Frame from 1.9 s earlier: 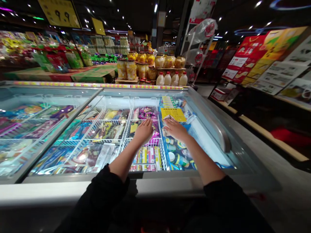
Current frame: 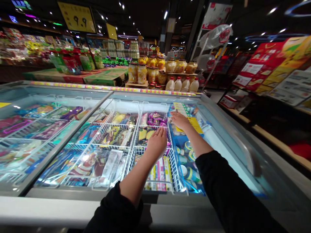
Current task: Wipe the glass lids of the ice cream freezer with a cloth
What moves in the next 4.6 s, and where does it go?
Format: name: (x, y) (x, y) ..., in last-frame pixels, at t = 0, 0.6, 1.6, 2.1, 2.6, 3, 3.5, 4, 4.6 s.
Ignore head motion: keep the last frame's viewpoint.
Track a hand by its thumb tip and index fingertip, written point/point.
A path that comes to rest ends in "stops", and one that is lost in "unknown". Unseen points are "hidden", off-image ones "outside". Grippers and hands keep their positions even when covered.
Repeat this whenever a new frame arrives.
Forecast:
small white wiping cloth: (172, 116) (176, 114) (166, 117) (166, 112) (175, 111) (170, 117) (163, 112) (165, 110) (165, 109)
left hand: (166, 138)/(166, 130) (165, 135)/(164, 127) (165, 135)/(164, 127) (165, 135)/(164, 127) (165, 135)/(164, 127) (165, 135)/(165, 127) (165, 135)/(164, 127) (156, 124)/(157, 117) (160, 118)/(159, 112)
right hand: (172, 117)/(170, 113) (174, 116)/(173, 111) (166, 119)/(162, 114) (166, 112)/(164, 108) (174, 112)/(173, 108) (170, 117)/(166, 113) (163, 113)/(161, 109) (165, 110)/(163, 107) (165, 109)/(163, 106)

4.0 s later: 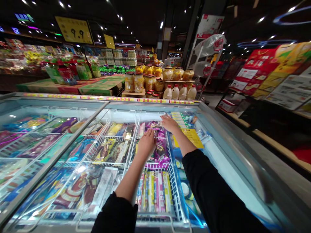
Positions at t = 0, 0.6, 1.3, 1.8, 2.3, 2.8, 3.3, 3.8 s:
small white wiping cloth: (163, 120) (163, 118) (162, 117) (166, 115) (168, 115) (167, 115) (162, 111) (165, 109)
left hand: (154, 137)/(155, 130) (157, 130)/(157, 124) stops
right hand: (163, 121)/(161, 116) (163, 119)/(160, 115) (162, 117)/(160, 114) (167, 115)/(164, 111) (168, 116)/(165, 113) (166, 116)/(163, 113) (162, 111)/(160, 109) (161, 109)/(160, 106)

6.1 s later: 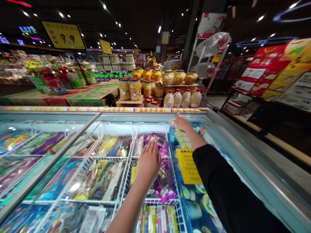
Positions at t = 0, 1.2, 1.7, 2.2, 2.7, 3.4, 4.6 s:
small white wiping cloth: (175, 120) (182, 122) (172, 119) (171, 122) (175, 125) (175, 128) (182, 128)
left hand: (158, 154)/(157, 142) (172, 138)/(169, 131) stops
right hand: (174, 120)/(174, 116) (181, 121)/(180, 118) (172, 120)/(170, 116) (171, 122)/(168, 118) (175, 127)/(172, 122) (175, 132)/(172, 126) (182, 133)/(177, 126)

